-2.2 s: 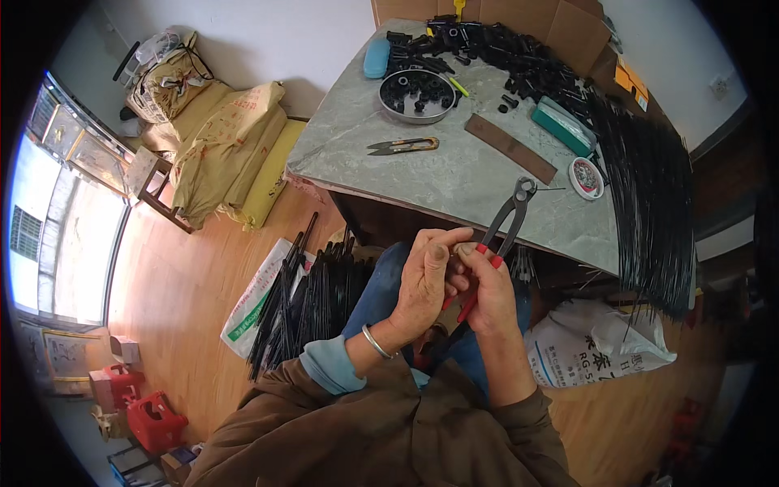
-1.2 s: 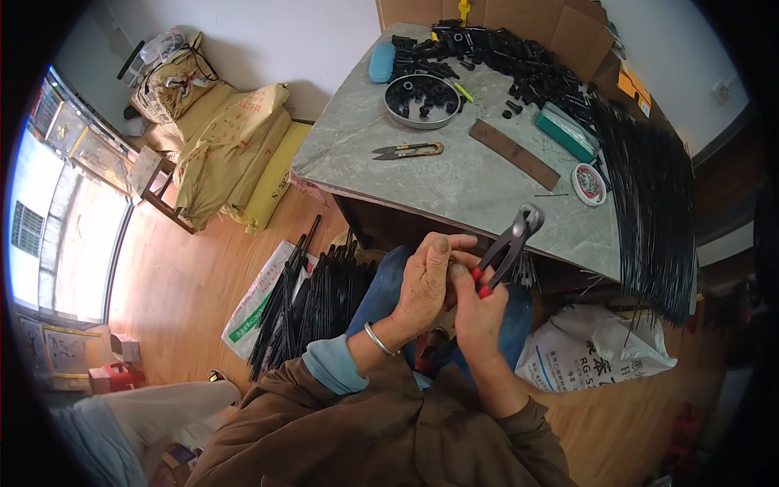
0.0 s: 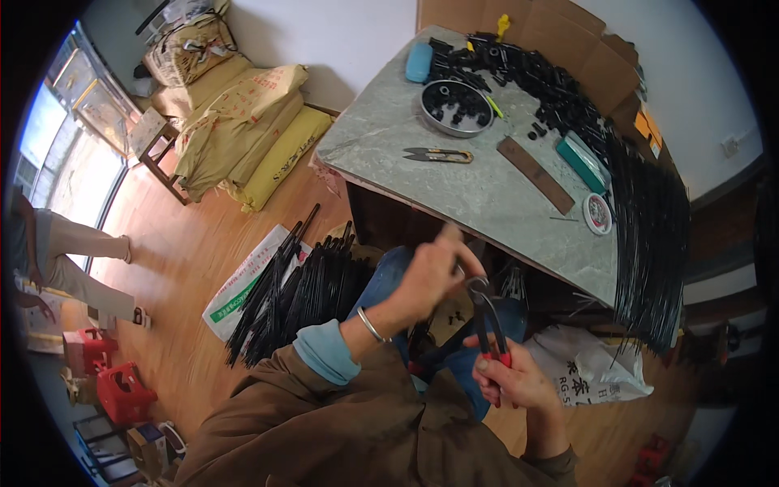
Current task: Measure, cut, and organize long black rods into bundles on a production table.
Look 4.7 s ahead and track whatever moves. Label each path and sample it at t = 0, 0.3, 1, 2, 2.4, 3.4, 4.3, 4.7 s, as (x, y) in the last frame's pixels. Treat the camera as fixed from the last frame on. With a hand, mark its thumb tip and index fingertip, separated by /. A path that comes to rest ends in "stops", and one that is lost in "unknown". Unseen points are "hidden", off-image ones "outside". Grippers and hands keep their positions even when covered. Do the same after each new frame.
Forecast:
red-handled end-cutting pliers: (492, 336) (496, 338) (493, 343) (513, 319) (512, 329) (555, 213) (575, 236) (575, 236)
tied bundle of black rods: (426, 326) (432, 328) (430, 330) (438, 321) (436, 328) (277, 269) hidden hidden
bunch of black umbrella ribs: hidden hidden hidden hidden hidden hidden (669, 205) (688, 180)
left hand: (445, 224)/(470, 270) (467, 237)/(478, 288) (469, 243)/(482, 299) (470, 244)/(482, 290) (475, 252)/(481, 297) (263, 185)/(266, 193) (428, 272)/(431, 275) (651, 248)/(638, 257)
right hand: (482, 362)/(470, 346) (483, 366)/(471, 351) (488, 375)/(465, 358) (514, 343)/(517, 325) (508, 360)/(505, 350) (561, 231)/(574, 225) (672, 221)/(673, 231) (691, 212)/(688, 221)

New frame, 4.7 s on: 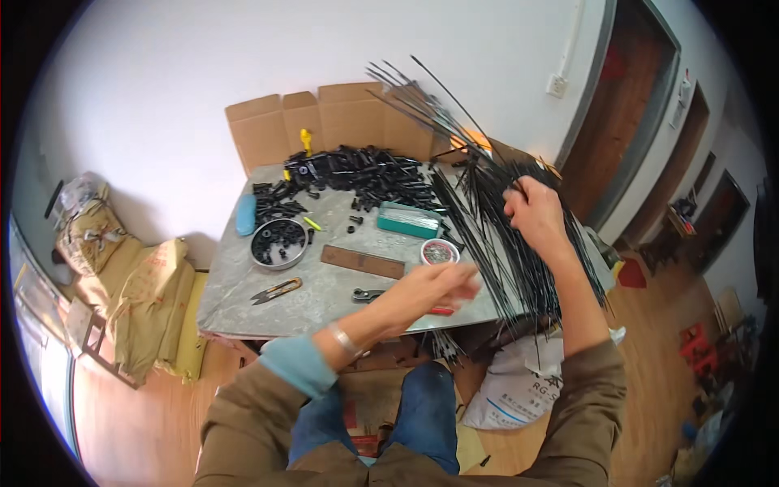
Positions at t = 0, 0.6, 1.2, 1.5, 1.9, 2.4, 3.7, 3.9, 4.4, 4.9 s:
red-handled end-cutting pliers: (380, 297) (380, 297) (380, 297) (380, 297) (380, 297) (380, 297) (391, 296) (420, 293) (432, 292) (444, 291)
bunch of black umbrella ribs: (493, 170) (350, 218) (312, 226) (316, 211) (320, 188) (317, 221) (256, 227) (283, 222) (410, 259) (372, 290)
left hand: (463, 266)/(472, 275) (346, 176)/(362, 189) (306, 178)/(320, 197) (311, 127)/(328, 160) (336, 183)/(346, 195) (298, 166)/(326, 178) (266, 214)/(280, 203) (296, 222)/(313, 227) (382, 299)/(402, 301) (384, 324)/(392, 322)
right hand: (513, 193)/(518, 201) (409, 267)/(395, 276) (528, 166)/(542, 165) (336, 264)/(329, 251) (319, 269)/(321, 274) (332, 287)/(325, 279) (412, 310)/(408, 289) (439, 303)/(435, 281) (375, 254)/(367, 235) (372, 241)/(355, 233)

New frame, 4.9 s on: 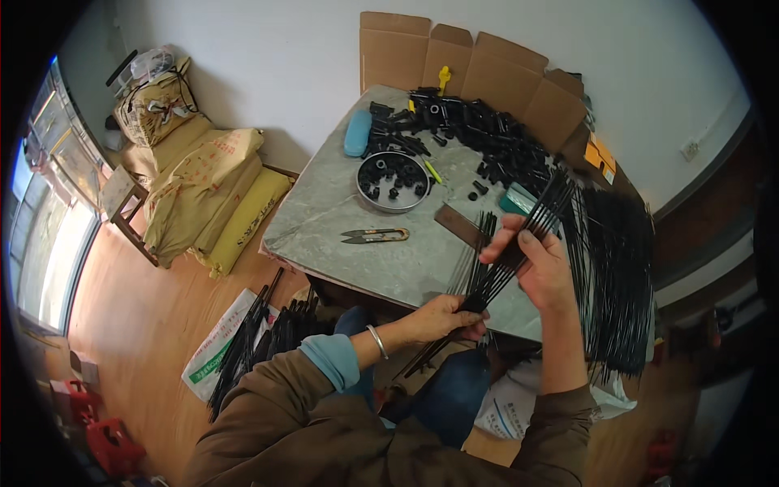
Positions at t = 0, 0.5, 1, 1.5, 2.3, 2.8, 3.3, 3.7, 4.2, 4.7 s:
bunch of black umbrella ribs: (489, 282) (489, 296) (492, 291) (491, 291) (489, 291) (481, 291) (487, 292) (495, 303) (491, 287) (495, 286)
left hand: (478, 317)/(484, 315) (453, 338)/(498, 280) (520, 294)/(534, 280) (516, 291)/(528, 280) (522, 279)/(536, 261) (520, 283)/(535, 268) (516, 283)/(531, 270) (517, 288)/(532, 274) (514, 289)/(530, 278) (514, 283)/(529, 274)
right hand: (524, 239)/(506, 220) (487, 304)/(472, 304) (492, 295)/(486, 276) (469, 305)/(464, 289) (466, 306)/(459, 298) (462, 304)/(453, 299) (486, 300)/(480, 285) (523, 309)/(538, 259) (536, 211)/(537, 208) (550, 204)/(550, 202)

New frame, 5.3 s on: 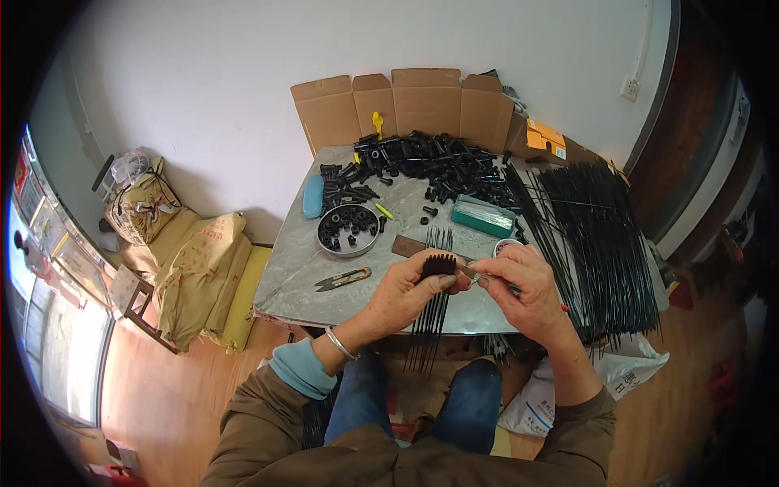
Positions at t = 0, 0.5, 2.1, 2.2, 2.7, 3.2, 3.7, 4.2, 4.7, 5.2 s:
thin silver wire: (467, 268) (466, 266) (444, 267) (443, 267) (440, 266) (468, 242) (484, 226) (524, 267) (490, 259) hidden
left hand: (447, 279)/(460, 265) (452, 282)/(465, 268) (447, 304)/(459, 276) (446, 305)/(459, 275) (444, 309)/(453, 279) (445, 336)/(444, 295) (439, 340)/(439, 290) (438, 342)/(450, 294) (437, 341)/(439, 290) (435, 355)/(439, 298)
right hand: (487, 280)/(481, 268) (488, 280)/(481, 267) (455, 279)/(459, 264) (455, 278)/(459, 264) (449, 277)/(454, 263) (427, 262)/(435, 259) (473, 231)/(471, 235) (458, 202)/(457, 205) (424, 246)/(430, 240) (493, 210)/(495, 209)

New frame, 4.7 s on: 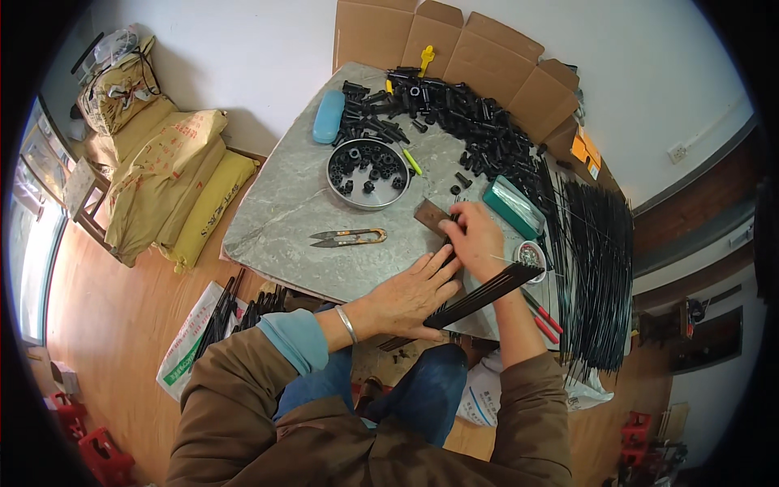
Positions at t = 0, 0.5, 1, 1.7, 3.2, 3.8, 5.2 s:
bunch of black umbrella ribs: (450, 292) (447, 280) stops
thin silver wire: (526, 268) hidden hidden (449, 381) (427, 376) (435, 373) (489, 360)
thin silver wire: hidden hidden (514, 209) (476, 237) (472, 233) (474, 231) (465, 221)
left hand: (441, 336)/(459, 280) (435, 351)/(458, 291) unknown
right hand: (452, 222)/(459, 216) (525, 205)/(526, 204) (522, 211)/(523, 211) (490, 243)/(487, 238) (490, 244)/(483, 233) (488, 236)/(486, 231) (481, 224)/(480, 220)

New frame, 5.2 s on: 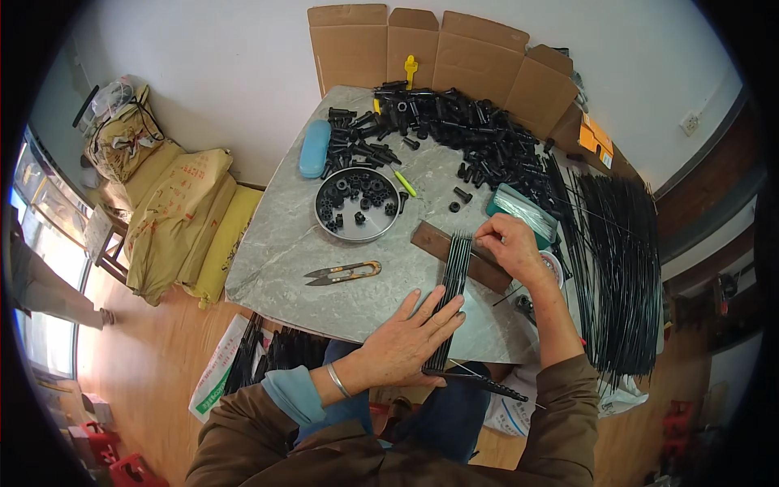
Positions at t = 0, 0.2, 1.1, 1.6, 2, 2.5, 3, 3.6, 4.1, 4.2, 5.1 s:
thin silver wire: (499, 386) (502, 385) (505, 406) (513, 402) (520, 391) (524, 389) (524, 391) (527, 391) (531, 387) stops
right hand: (485, 239)/(483, 235) (484, 237)/(481, 235) (482, 238)/(472, 234) (477, 238)/(471, 235) (477, 237)/(471, 233) (481, 237)/(474, 235) (479, 237)/(472, 235) (483, 240)/(471, 233) stops

